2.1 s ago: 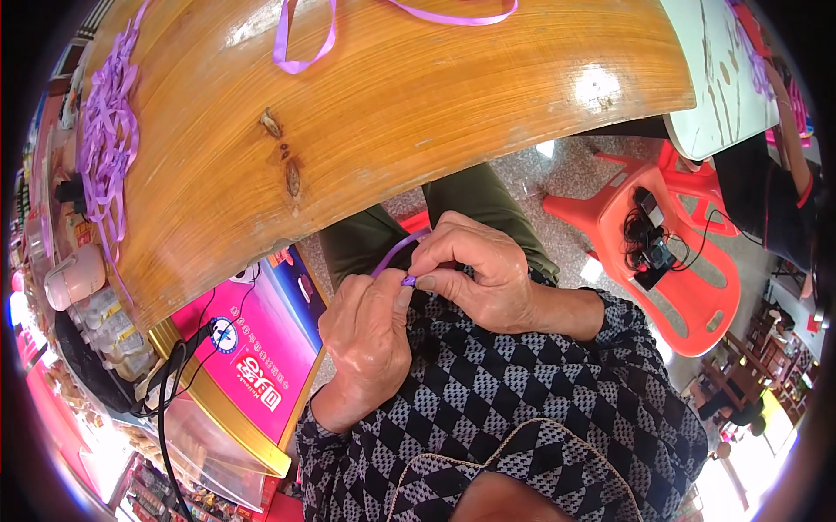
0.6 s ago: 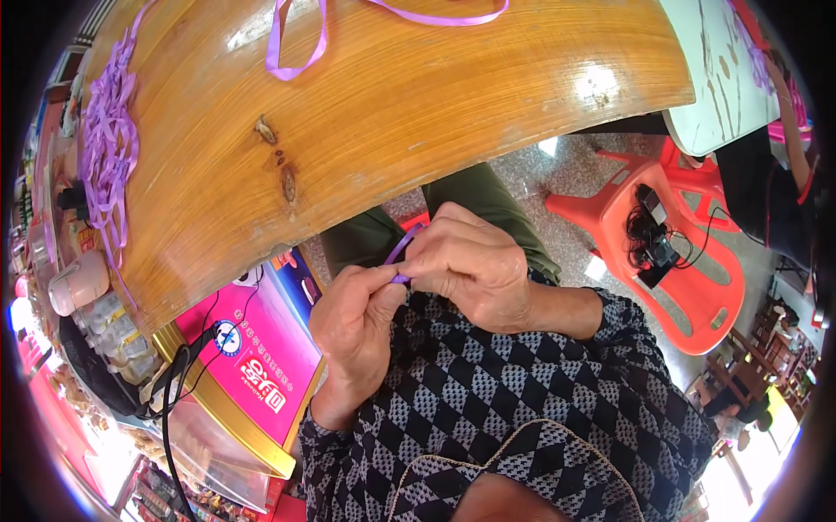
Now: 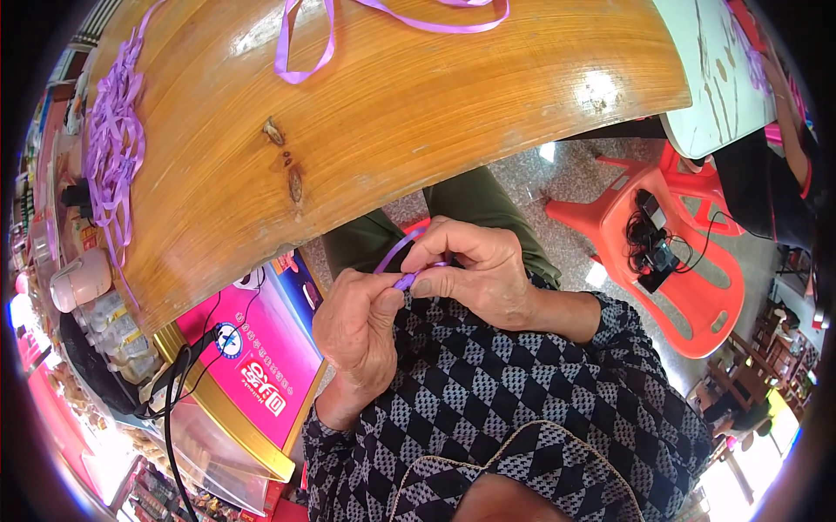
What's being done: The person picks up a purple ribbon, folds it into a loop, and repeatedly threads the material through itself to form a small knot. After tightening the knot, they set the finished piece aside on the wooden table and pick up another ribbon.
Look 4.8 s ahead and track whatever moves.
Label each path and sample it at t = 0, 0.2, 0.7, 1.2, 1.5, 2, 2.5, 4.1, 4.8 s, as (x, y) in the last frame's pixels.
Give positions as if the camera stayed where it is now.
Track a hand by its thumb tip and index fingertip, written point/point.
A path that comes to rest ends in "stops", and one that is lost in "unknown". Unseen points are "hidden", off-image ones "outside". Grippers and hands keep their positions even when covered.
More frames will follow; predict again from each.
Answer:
purple satin ribbon: (405, 279) (407, 289) (420, 305) (414, 289) (417, 299) (404, 269) (423, 300) outside hidden
left hand: (408, 289)/(395, 280) (412, 294)/(399, 287) (418, 302)/(414, 294) (417, 292)/(411, 289) (407, 299)/(406, 296) (430, 328)/(424, 328) (422, 311)/(419, 302) (187, 204)/(155, 186) (211, 58)/(211, 36)
right hand: (413, 293)/(413, 271) (415, 297)/(422, 275) (429, 313)/(438, 299) (424, 300)/(434, 284) (428, 304)/(430, 282) (463, 336)/(448, 322) (434, 307)/(441, 292) unknown

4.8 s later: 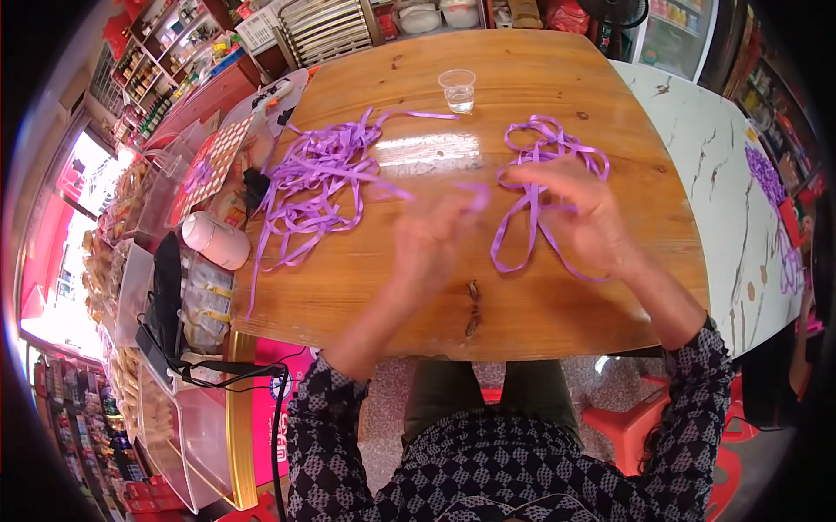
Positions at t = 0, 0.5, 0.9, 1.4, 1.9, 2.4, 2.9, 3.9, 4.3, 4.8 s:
purple satin ribbon: (398, 193) (468, 285) (474, 314) (480, 342) (492, 360) (485, 373) (491, 372) (495, 388) stops
left hand: (458, 215)/(467, 204) (407, 303)/(414, 301) (481, 335)/(488, 309) (488, 363)/(487, 346) (483, 357)/(483, 345) (478, 363)/(479, 368) (484, 370)/(481, 362) (484, 398)/(484, 388) stops
right hand: (539, 208)/(524, 176) (534, 279)/(529, 277) (505, 373)/(498, 364) (496, 347)/(498, 338) (500, 344)/(491, 341) (495, 374)/(498, 361) (498, 379)/(503, 371) (522, 385)/(525, 375) (501, 397)/(513, 387) (505, 397)/(513, 390)

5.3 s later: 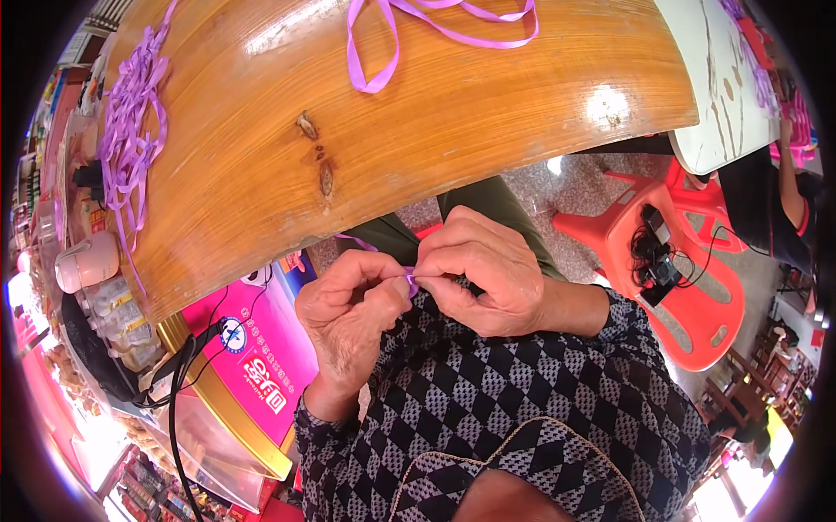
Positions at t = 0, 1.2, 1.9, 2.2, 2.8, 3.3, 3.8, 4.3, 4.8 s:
purple satin ribbon: (410, 279) (414, 273) (409, 287) (408, 293) (406, 281) (416, 276) (417, 279) (421, 298) (423, 290)
left hand: (397, 282)/(396, 277) (405, 291)/(398, 269) (406, 295)/(400, 282) (405, 293)/(402, 281) (403, 290)/(401, 276) (403, 289)/(404, 270) (409, 285)/(408, 272) (413, 300)/(412, 291) (417, 297)/(418, 287)
right hand: (428, 270)/(428, 264) (436, 294)/(429, 282) (422, 288)/(402, 265) (418, 300)/(414, 280) (418, 291)/(418, 269) (431, 275)/(432, 264) (424, 300)/(412, 268) (434, 299)/(433, 286) (435, 299)/(423, 278)

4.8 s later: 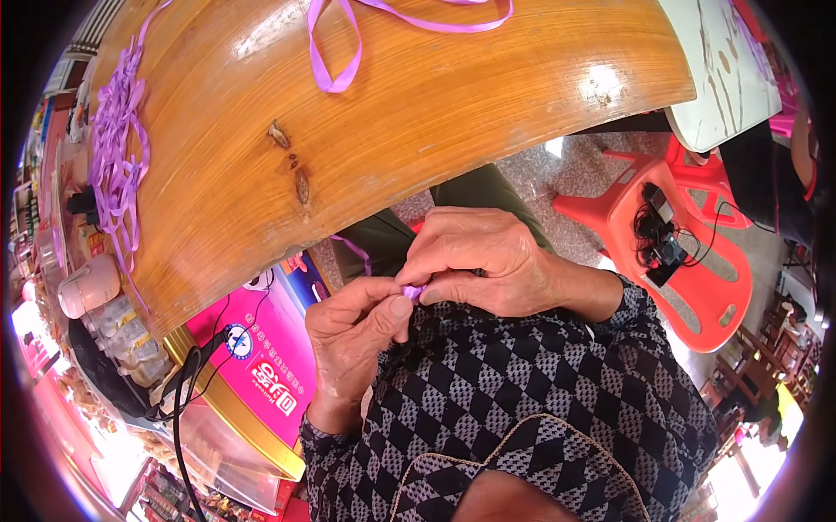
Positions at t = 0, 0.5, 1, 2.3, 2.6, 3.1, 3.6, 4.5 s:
purple satin ribbon: (411, 292) (408, 286) (405, 283) (414, 287) (407, 278) (413, 279) (424, 277) (430, 274)
left hand: (406, 301)/(408, 289) (401, 292)/(403, 276) (397, 292)/(393, 272) (414, 293)/(410, 281) (405, 287)/(403, 274) (406, 281)/(402, 272) (416, 281)/(416, 269) (419, 277)/(418, 270)
right hand: (425, 301)/(409, 282) (429, 298)/(414, 271) (432, 284)/(425, 268) (439, 278)/(434, 272) (433, 271)/(430, 264) (437, 276)/(432, 271) (434, 272)/(431, 271) (435, 266)/(431, 267)

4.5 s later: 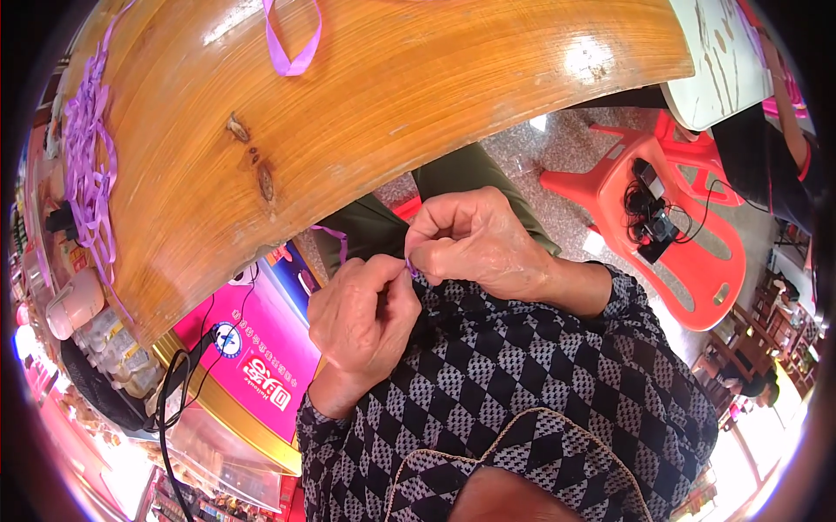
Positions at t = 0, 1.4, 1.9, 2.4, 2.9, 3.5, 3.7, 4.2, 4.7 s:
right hand: (416, 257)/(411, 259) (427, 260)/(420, 263) (418, 268)/(420, 260) (425, 256)/(426, 255) (427, 257)/(432, 256) (423, 258)/(423, 259) stops

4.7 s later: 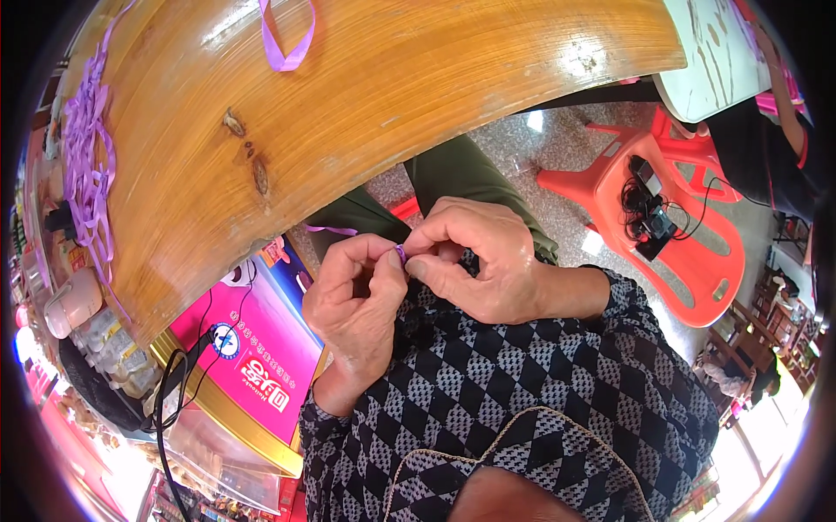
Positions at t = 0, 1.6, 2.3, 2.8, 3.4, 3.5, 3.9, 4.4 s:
left hand: (393, 253)/(387, 245) (398, 256)/(395, 248) (399, 255)/(399, 242) (393, 251)/(396, 242) (399, 255)/(396, 243) (400, 259)/(400, 247) (402, 264)/(405, 257) (398, 260)/(400, 250)
right hand: (419, 259)/(420, 247) (424, 250)/(420, 241) (416, 244)/(413, 242) (417, 239)/(413, 232) (426, 244)/(423, 243) (427, 246)/(422, 245) (427, 252)/(415, 249) (426, 242)/(415, 243)

